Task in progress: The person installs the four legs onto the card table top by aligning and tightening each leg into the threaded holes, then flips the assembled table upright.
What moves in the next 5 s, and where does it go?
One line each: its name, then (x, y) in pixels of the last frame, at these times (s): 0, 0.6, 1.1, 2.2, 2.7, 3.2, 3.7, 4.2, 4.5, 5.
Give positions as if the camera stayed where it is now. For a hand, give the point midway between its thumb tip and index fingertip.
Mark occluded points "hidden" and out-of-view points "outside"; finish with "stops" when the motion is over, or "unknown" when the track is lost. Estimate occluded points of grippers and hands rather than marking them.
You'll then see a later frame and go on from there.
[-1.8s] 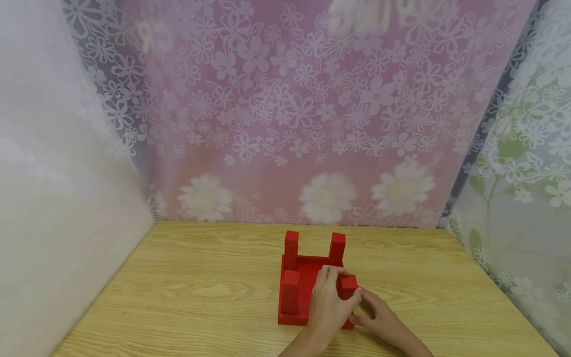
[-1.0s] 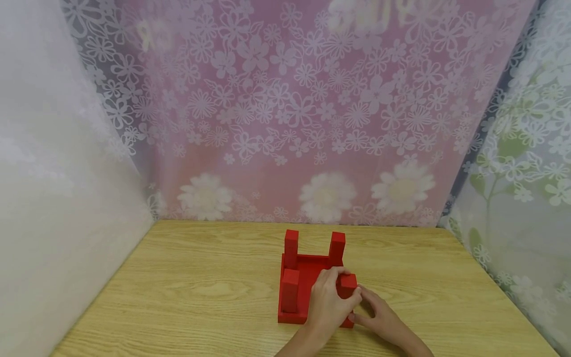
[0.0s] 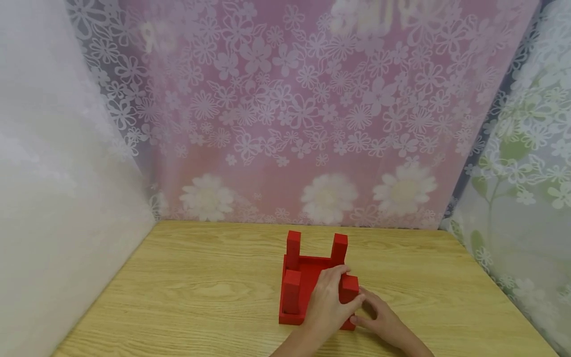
red square table top with legs: (314, 292) (314, 292) (314, 292) (314, 292) (317, 292) (319, 292) (319, 292) (321, 290) (321, 287) (321, 281)
red table leg: (348, 296) (347, 296) (347, 296) (347, 296) (347, 296) (350, 297) (352, 293) (352, 285) (351, 277) (349, 263)
left hand: (362, 279) (307, 257) (293, 279) (301, 308) (302, 307) (299, 306) (299, 303) (301, 299) (301, 294) (300, 282)
right hand: (354, 298) (356, 299) (356, 297) (357, 297) (354, 301) (353, 302) (353, 304) (354, 301) (356, 296) (354, 283)

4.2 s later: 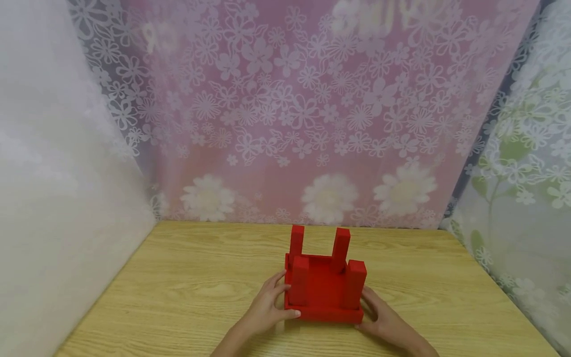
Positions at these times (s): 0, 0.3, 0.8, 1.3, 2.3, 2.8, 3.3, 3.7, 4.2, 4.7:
red square table top with legs: (322, 290) (323, 287) (323, 281) (322, 270) (320, 252) (317, 257) (316, 262) (316, 264) (315, 267) (313, 272)
red table leg: (353, 285) (353, 277) (350, 263) (346, 242) (341, 214) (338, 213) (336, 216) (337, 244) (338, 282) (340, 325)
left hand: (303, 299) (303, 293) (301, 282) (296, 267) (294, 252) (287, 248) (285, 250) (284, 249) (282, 250) (281, 256)
right hand: (355, 301) (357, 295) (355, 282) (356, 270) (352, 252) (352, 253) (355, 255) (359, 254) (357, 256) (355, 262)

